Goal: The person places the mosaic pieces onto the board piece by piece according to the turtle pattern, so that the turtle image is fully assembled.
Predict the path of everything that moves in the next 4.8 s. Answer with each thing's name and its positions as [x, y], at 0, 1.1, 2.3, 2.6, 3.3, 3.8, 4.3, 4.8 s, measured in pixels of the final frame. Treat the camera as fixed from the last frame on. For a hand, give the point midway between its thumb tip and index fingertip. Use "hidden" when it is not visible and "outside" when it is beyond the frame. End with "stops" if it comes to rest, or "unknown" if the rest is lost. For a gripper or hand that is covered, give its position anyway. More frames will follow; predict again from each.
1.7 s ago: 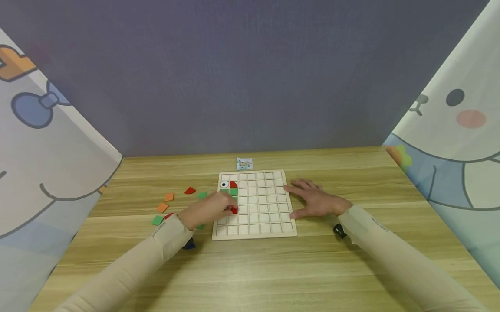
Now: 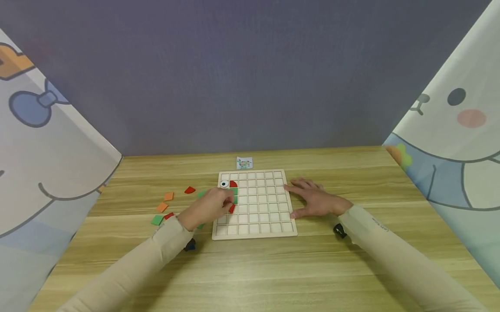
left hand: [230, 210] [229, 214] [230, 212] [228, 210] [174, 199] [177, 202] [184, 201] [187, 198]

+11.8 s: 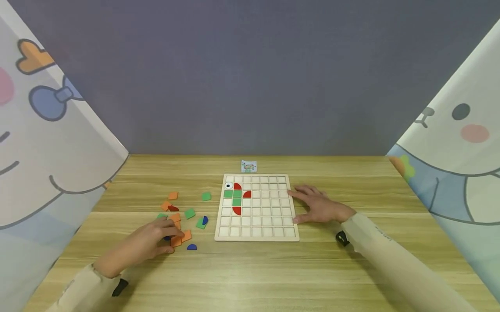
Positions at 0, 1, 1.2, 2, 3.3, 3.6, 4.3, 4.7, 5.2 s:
orange square tile: [177, 241] [226, 209] [236, 204] [233, 197] [247, 202] stops
left hand: [173, 251] [222, 217] [234, 212] [232, 205] [241, 210] [234, 207] [174, 231] [171, 238] [168, 237]

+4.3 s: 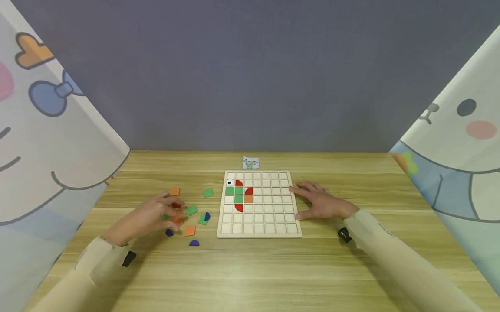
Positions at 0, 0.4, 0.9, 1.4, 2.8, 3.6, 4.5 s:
orange square tile: hidden [179, 223] [180, 222] [184, 222] [248, 207] stops
left hand: [177, 228] [173, 235] [170, 234] [179, 231] [248, 216] [215, 208] [205, 199]

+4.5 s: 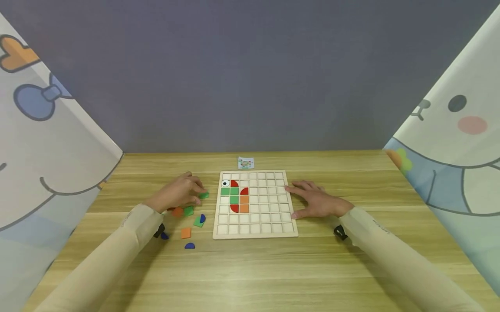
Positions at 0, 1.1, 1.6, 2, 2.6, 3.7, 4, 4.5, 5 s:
green square tile: [204, 196] [242, 189] [254, 191] stops
orange square tile: [177, 211] [177, 211] [177, 211] [177, 211] [177, 211] [177, 211] [177, 213] [179, 214] [209, 199]
left hand: [200, 201] [241, 195] [247, 194] [248, 195] [243, 194] [170, 220] [171, 219] [175, 219] [205, 207]

